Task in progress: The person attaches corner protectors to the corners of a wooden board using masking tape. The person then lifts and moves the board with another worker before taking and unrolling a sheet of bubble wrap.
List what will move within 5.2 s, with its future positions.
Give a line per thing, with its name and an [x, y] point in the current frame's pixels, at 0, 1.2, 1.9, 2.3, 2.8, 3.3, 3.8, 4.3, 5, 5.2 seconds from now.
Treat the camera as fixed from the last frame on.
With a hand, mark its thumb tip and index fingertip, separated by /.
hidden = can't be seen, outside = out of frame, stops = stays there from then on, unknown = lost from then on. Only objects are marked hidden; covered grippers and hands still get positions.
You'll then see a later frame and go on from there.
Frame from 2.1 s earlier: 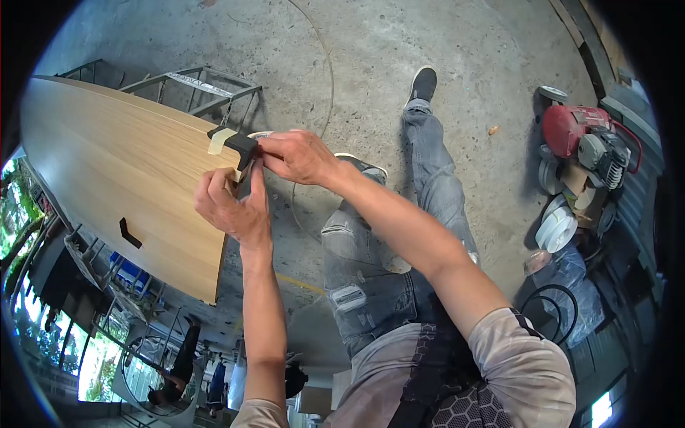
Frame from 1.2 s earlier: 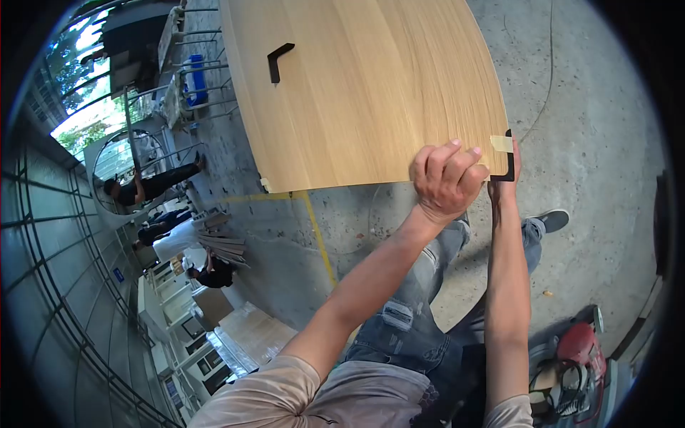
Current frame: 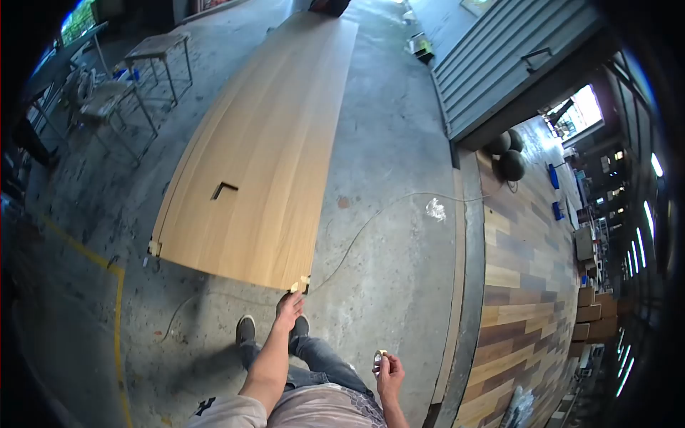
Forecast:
masking tape roll: [379, 362] [224, 338] [89, 306] [57, 239] [61, 198] [45, 181] [66, 151] [79, 119] [100, 106] [100, 104]
black L-shaped corner protector: [223, 187] [223, 187] [224, 189] [210, 194] [134, 202] [76, 58] hidden hidden hidden hidden
left hand: [299, 291]/[297, 291] [214, 351]/[229, 340] [95, 305]/[95, 302] [61, 238]/[62, 240] [65, 196]/[65, 199] [48, 176]/[49, 179] [68, 150]/[68, 153] [78, 121]/[80, 122] [104, 106]/[104, 104] [105, 108]/[105, 107]
right hand: [385, 358]/[383, 355] [227, 361]/[212, 324] [194, 203]/[214, 200] [185, 190]/[192, 194] [118, 196]/[121, 202] [66, 68]/[69, 62] [91, 141]/[94, 142] [87, 175]/[93, 177] [100, 188]/[105, 190] [109, 175]/[116, 178]

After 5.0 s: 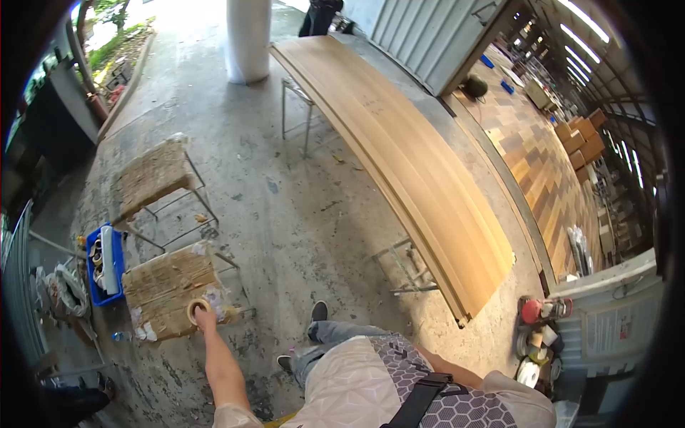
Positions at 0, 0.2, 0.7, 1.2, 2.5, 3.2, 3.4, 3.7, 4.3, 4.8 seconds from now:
masking tape roll: [198, 311] [201, 309] [202, 304] [195, 295] [190, 300] stops
left hand: [207, 307]/[197, 304] [219, 307]/[209, 305] [223, 311]/[203, 305] [221, 309]/[199, 303] [203, 305]/[200, 305] stops
right hand: [399, 354]/[396, 351] [404, 336]/[403, 331] [382, 258]/[377, 248] [267, 3]/outside [188, 47]/[167, 84] [306, 177]/[311, 174] [301, 178]/[305, 176] [301, 180]/[305, 178] [305, 180]/[308, 180] [330, 187]/[332, 189]

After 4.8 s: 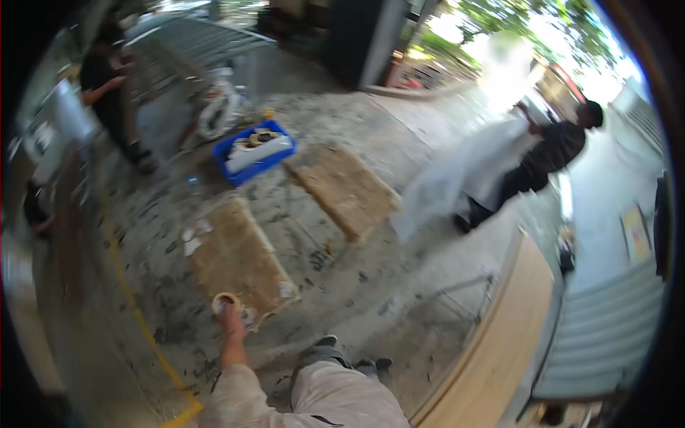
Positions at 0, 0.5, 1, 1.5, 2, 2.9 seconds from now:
masking tape roll: [226, 304] [244, 310] hidden hidden hidden hidden
bubble wrap sheet: [460, 177] [460, 177] [460, 177] [460, 177] [447, 197] [461, 268]
left hand: [234, 311]/[234, 309] [311, 313]/[305, 288] [483, 233]/[480, 203] [513, 190]/[499, 170] [492, 228]/[491, 226] [456, 325]/[452, 320]
right hand: [387, 399]/[387, 399] [381, 420]/[379, 418] [415, 384]/[412, 384] [478, 321]/[475, 322] [490, 298]/[488, 300] [489, 315]/[476, 304]

